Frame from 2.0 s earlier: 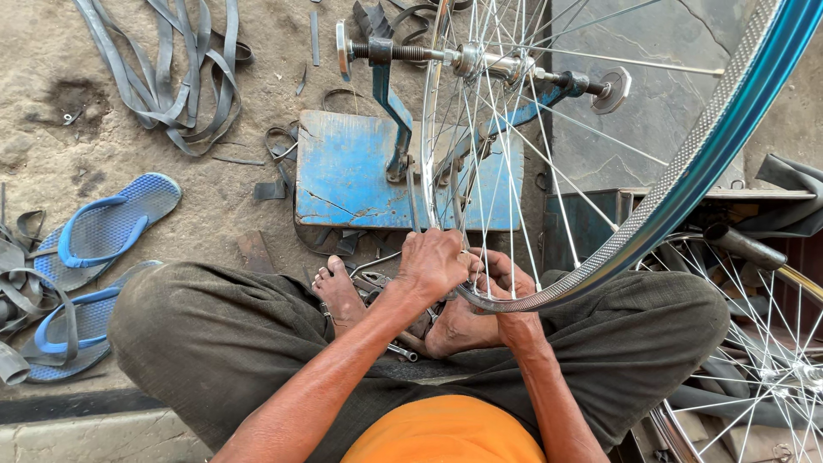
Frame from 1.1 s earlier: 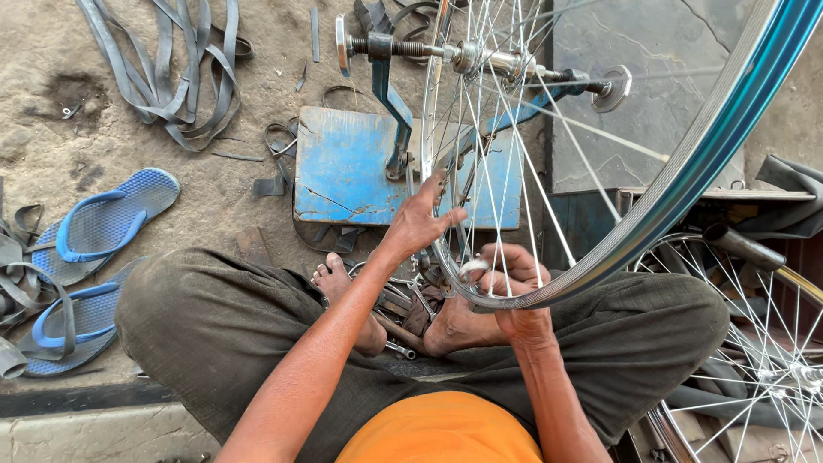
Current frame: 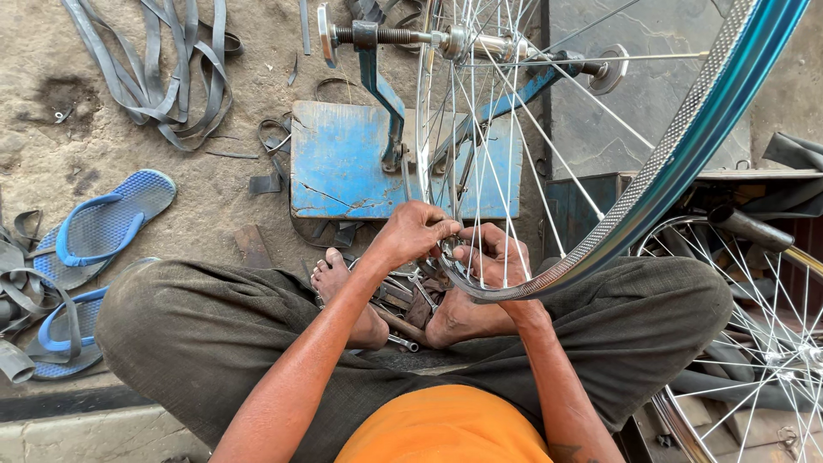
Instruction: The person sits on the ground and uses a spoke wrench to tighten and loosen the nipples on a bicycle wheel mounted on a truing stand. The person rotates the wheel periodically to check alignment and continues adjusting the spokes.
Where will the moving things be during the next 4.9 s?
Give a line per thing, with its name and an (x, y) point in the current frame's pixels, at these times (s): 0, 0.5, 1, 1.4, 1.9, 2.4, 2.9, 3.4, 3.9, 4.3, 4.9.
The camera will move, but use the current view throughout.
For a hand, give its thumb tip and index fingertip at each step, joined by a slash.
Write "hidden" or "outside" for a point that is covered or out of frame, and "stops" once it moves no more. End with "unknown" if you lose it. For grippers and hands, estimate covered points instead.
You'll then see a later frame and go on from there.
bicycle wheel with blue rim: (489, 46) (494, 46) (493, 45) (490, 47) (486, 47) (485, 51) (487, 57) (490, 57) (483, 48) (491, 49) (480, 63)
round metal spoke wrench: (451, 244) (468, 250) (465, 251) (452, 249) (455, 244) (459, 245) (491, 275) (474, 264) (448, 237) (446, 237) (479, 226)
left hand: (455, 228)/(450, 236) (467, 250)/(449, 255) (468, 247)/(452, 239) (465, 238)/(446, 230) (460, 233)/(442, 236) (460, 231)/(439, 235) (479, 275)/(500, 257) (477, 273)/(474, 254) (455, 244)/(438, 228) (456, 239)/(449, 232) (438, 212)/(418, 175)
right hand: (457, 250)/(460, 237) (496, 250)/(489, 237) (488, 253)/(480, 242) (472, 255)/(461, 250) (460, 242)/(450, 238) (455, 247)/(447, 241) (518, 289)/(494, 258) (500, 281)/(494, 263) (466, 256)/(464, 235) (457, 254)/(457, 225) (530, 211)/(519, 202)

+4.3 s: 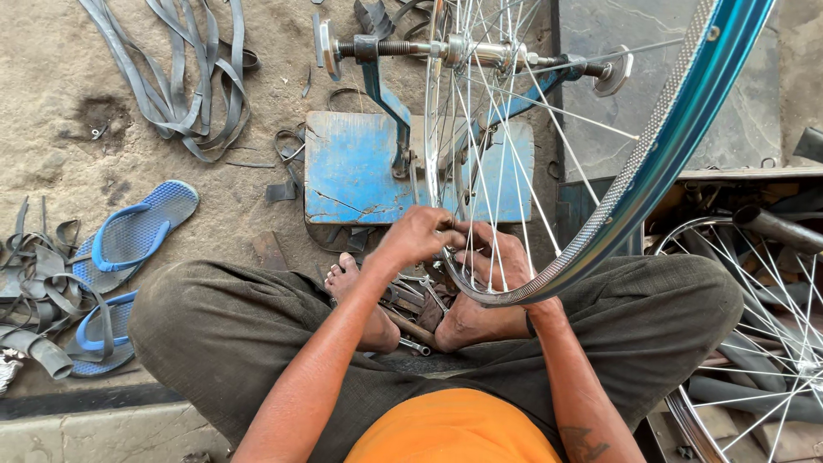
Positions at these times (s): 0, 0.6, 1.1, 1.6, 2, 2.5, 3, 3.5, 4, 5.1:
bicycle wheel with blue rim: (489, 54) (482, 68) (439, 62) (479, 67) (513, 73) (430, 54) (412, 46) (507, 75) (444, 49) (526, 85)
round metal spoke wrench: (453, 239) (486, 228) (512, 219) (509, 214) (506, 215) (501, 217) (489, 218) (494, 219) stops
left hand: (463, 242)/(457, 235) (445, 215)/(427, 180) (443, 207)/(429, 169) (471, 236)/(440, 211) (488, 224)/(458, 216) (433, 207)/(408, 179) (427, 191)/(400, 153) (480, 248)/(441, 220) (417, 231)/(394, 219) (461, 234)/(439, 214)
right hand: (463, 255)/(463, 227) (536, 211)/(525, 203) (527, 218)/(517, 207) (526, 214)/(513, 202) (522, 214)/(509, 203) (516, 217)/(505, 203) (502, 218)/(492, 205) stops

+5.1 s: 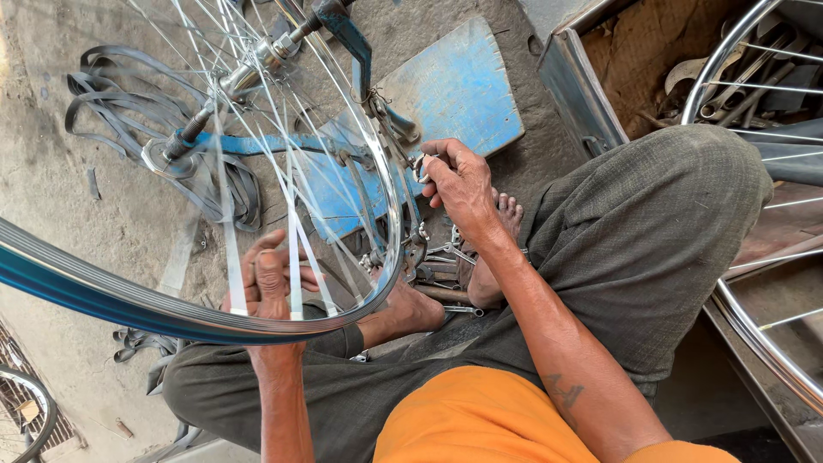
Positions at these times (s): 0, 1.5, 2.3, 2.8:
bicycle wheel with blue rim: (255, 67) (170, 211) (254, 182) (291, 148)
round metal spoke wrench: (424, 168) (441, 176) stops
left hand: (268, 260)/(277, 237) (206, 280)/(178, 221) (320, 304)/(278, 244) (349, 304)/(328, 275)
right hand: (429, 161)/(422, 149) (446, 161)/(442, 156) (454, 159)/(448, 154) (448, 154)/(444, 149)

